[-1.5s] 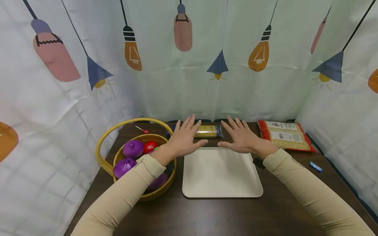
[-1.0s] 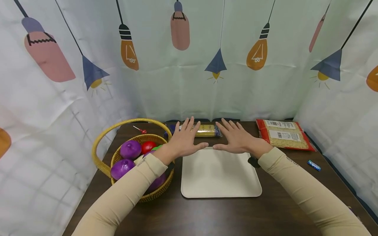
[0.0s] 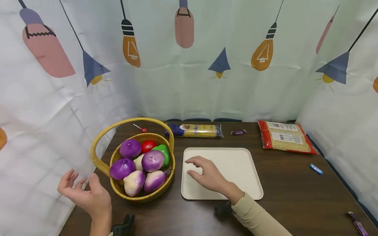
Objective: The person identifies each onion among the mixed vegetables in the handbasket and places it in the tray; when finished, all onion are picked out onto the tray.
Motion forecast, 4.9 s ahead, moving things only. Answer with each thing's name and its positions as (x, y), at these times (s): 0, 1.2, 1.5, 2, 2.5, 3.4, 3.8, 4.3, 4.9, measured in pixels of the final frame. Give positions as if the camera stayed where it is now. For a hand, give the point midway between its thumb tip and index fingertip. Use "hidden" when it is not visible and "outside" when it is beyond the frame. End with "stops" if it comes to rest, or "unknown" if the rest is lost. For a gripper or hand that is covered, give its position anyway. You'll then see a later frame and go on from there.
white and purple onion: (155, 181) (163, 169) (192, 152) (197, 156) (193, 156) stops
white and purple onion: (153, 161) (153, 161) (153, 161) (153, 161) (153, 161) (157, 168) (170, 159) (215, 146) (223, 155)
right hand: (180, 168) (153, 170) (183, 154) (190, 157) (188, 155) (151, 167) (164, 160) (205, 146) (214, 152)

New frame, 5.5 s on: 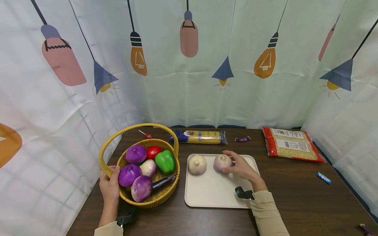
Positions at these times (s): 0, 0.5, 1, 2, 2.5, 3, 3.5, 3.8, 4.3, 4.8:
white and purple onion: (142, 188) (142, 188) (142, 188) (143, 188) (177, 169) (227, 161) (245, 163) stops
right hand: (219, 162) (200, 156) (157, 179) (134, 189) (168, 169) (221, 161) (240, 161) (239, 162) (241, 164) (240, 159)

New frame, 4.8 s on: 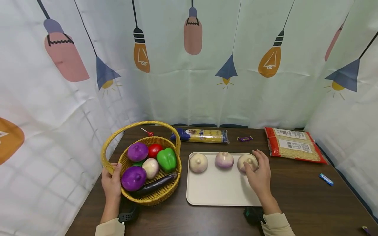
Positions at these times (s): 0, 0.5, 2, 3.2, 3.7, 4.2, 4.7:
deep purple onion: (133, 178) (133, 178) (173, 172) (198, 180) stops
right hand: (242, 159) (162, 176) (162, 173) (192, 182) (156, 176) (141, 168) (137, 171)

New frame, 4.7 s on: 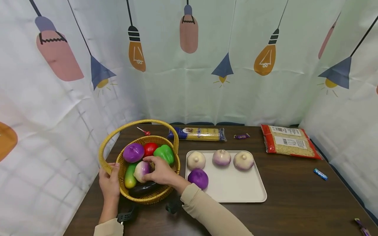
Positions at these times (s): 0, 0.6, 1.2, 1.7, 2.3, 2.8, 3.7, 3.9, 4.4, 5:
white and purple onion: (142, 172) (144, 171) (183, 169) (218, 171) (222, 178) (222, 179) stops
deep purple onion: (133, 153) (133, 153) (133, 153) (133, 153) (133, 153) (133, 153) (133, 153) (133, 154) (129, 161) (146, 161)
right hand: (135, 171) (132, 171) (171, 170) (211, 172) (217, 180) (194, 166) (129, 150) (127, 148) (121, 161) (136, 162)

